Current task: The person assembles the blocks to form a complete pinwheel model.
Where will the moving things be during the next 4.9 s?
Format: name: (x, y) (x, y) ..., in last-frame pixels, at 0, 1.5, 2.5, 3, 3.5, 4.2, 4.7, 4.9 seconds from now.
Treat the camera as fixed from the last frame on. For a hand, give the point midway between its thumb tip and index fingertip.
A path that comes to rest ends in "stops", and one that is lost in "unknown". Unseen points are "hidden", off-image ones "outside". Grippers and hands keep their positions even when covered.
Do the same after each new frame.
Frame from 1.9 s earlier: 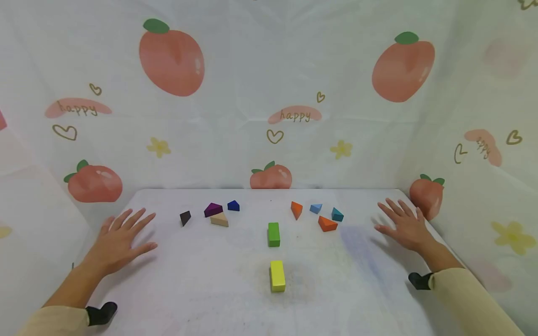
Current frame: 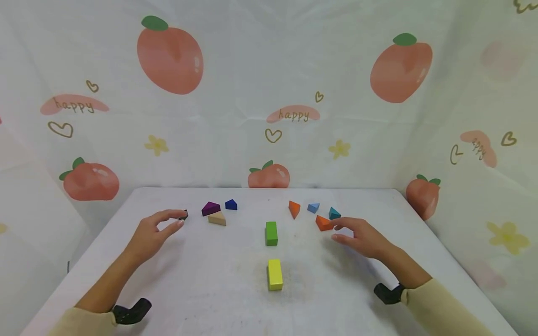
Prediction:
yellow rectangular block: (275, 274) (275, 274) (275, 274) (275, 274) (275, 274) (276, 275) (280, 264) (280, 263)
left hand: (180, 219) (235, 219) (259, 226) (267, 231) (268, 232) stops
right hand: (328, 233) (294, 247) (279, 263) (275, 270) (274, 275) (274, 276) (279, 267) (279, 265)

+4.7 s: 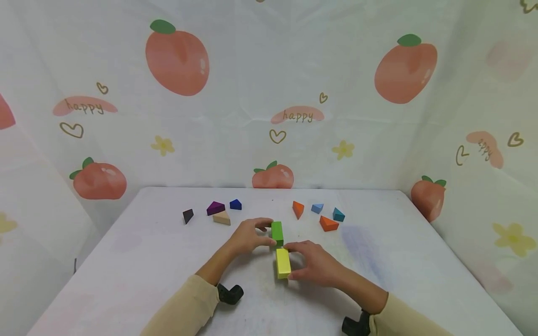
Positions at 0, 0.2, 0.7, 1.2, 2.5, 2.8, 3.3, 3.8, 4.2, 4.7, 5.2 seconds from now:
left hand: (273, 233) (272, 236) (272, 241) (272, 240) (274, 244) (277, 252) stops

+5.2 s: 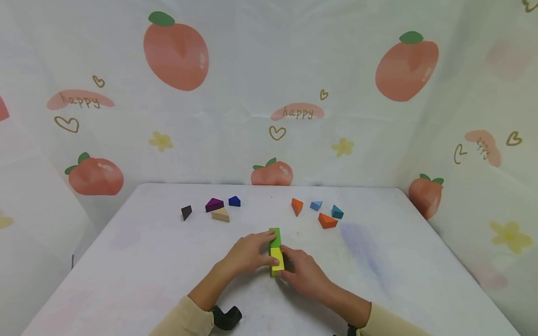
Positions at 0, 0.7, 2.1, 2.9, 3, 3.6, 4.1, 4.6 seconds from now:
right hand: (276, 263) (275, 264) (280, 256) (303, 214) (306, 212) (313, 206) stops

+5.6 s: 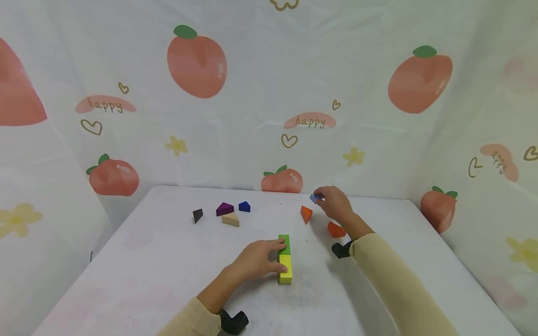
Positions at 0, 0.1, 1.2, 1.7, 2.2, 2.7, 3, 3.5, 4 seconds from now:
light blue triangular block: (315, 198) (312, 198) (297, 211) (290, 220) (288, 227) (287, 228) (286, 228) (283, 231) (282, 232)
right hand: (312, 201) (309, 200) (293, 213) (287, 222) (283, 227) (286, 226) (284, 228) (281, 232) (281, 233)

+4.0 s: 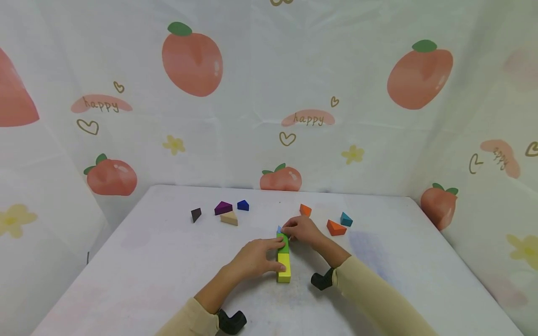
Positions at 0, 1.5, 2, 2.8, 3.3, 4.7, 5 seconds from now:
right hand: (279, 232) (286, 226) (295, 206) (302, 211) (303, 215) (301, 217) (300, 219)

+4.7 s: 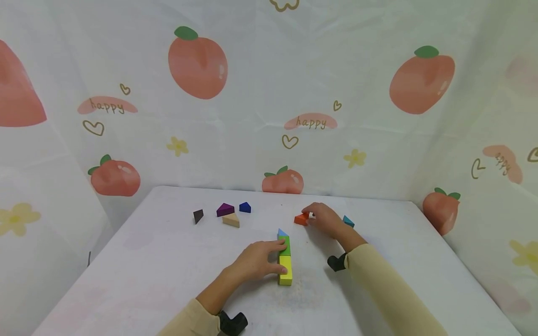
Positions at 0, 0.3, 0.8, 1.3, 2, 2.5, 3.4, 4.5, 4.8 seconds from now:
orange triangular block: (301, 219) (300, 220) (298, 220) (294, 223) (288, 229) stops
right hand: (302, 220) (301, 222) (298, 222) (293, 225) (286, 232) (285, 233) (285, 234) (297, 217) (308, 205)

